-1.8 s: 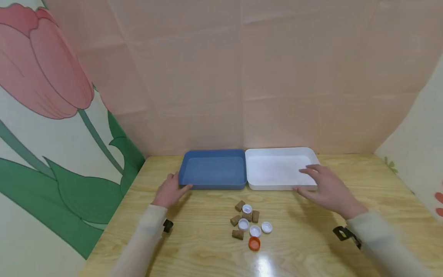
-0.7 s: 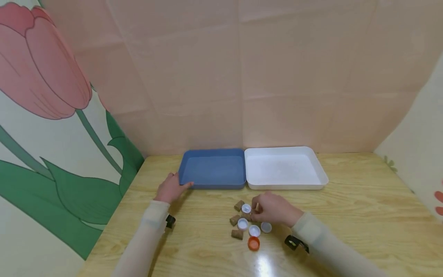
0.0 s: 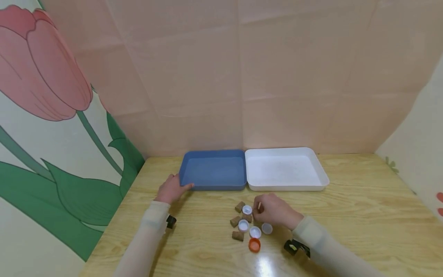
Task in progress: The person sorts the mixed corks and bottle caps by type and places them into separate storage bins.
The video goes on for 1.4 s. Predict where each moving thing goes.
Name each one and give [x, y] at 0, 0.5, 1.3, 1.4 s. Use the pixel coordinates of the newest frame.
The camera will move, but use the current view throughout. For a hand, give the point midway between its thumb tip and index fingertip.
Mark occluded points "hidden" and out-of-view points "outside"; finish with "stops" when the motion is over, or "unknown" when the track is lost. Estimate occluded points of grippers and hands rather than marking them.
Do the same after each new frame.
brown cork: [257, 213] [263, 203] [276, 171] [278, 168]
right hand: [263, 214] [267, 208] [284, 171] [286, 169]

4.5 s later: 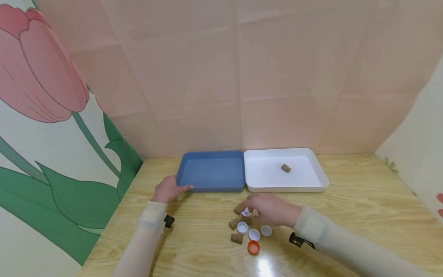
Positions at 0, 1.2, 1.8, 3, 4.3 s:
brown cork: [245, 219] [247, 219] [248, 219] [259, 186] [267, 168]
right hand: [253, 216] [254, 222] [255, 221] [266, 188] [275, 167]

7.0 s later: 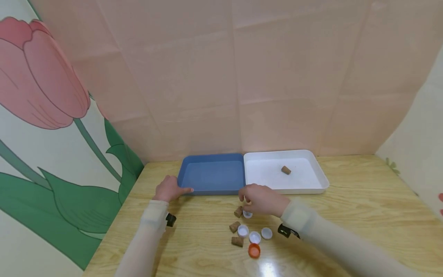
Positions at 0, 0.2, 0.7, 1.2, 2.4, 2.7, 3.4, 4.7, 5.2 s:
brown cork: [239, 212] [239, 212] [239, 211] [239, 211] [243, 200] [249, 189] [262, 174] [265, 168] [265, 168]
right hand: [251, 206] [247, 212] [247, 215] [247, 217] [250, 205] [255, 196] [268, 177] [273, 168] [273, 168]

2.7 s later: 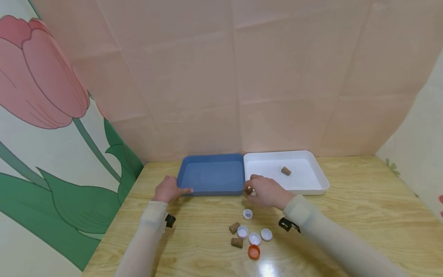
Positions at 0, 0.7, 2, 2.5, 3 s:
brown cork: [248, 190] [262, 175] [265, 168] [265, 169] hidden
right hand: [255, 197] [268, 178] [273, 169] [273, 169] [269, 169]

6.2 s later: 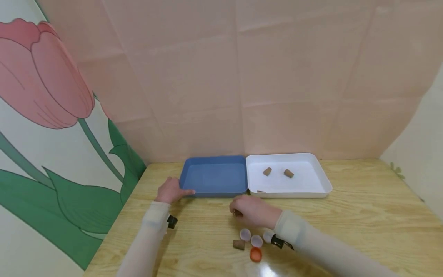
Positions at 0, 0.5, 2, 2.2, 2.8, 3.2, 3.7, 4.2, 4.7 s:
brown cork: [237, 212] [249, 191] hidden hidden hidden hidden [275, 174] stops
right hand: [244, 216] [254, 196] [283, 172] [282, 172] [280, 172] [272, 172] [257, 194] [248, 224] [239, 246]

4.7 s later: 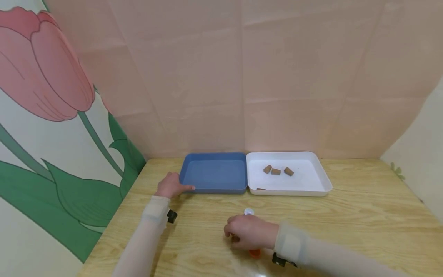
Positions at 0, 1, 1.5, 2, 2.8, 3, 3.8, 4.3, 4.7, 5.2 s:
brown cork: [236, 240] [234, 241] [237, 230] [248, 214] [262, 183] [262, 179] hidden hidden hidden hidden
right hand: [238, 243] [240, 246] [244, 233] [255, 216] [267, 185] [269, 181] [269, 173] stops

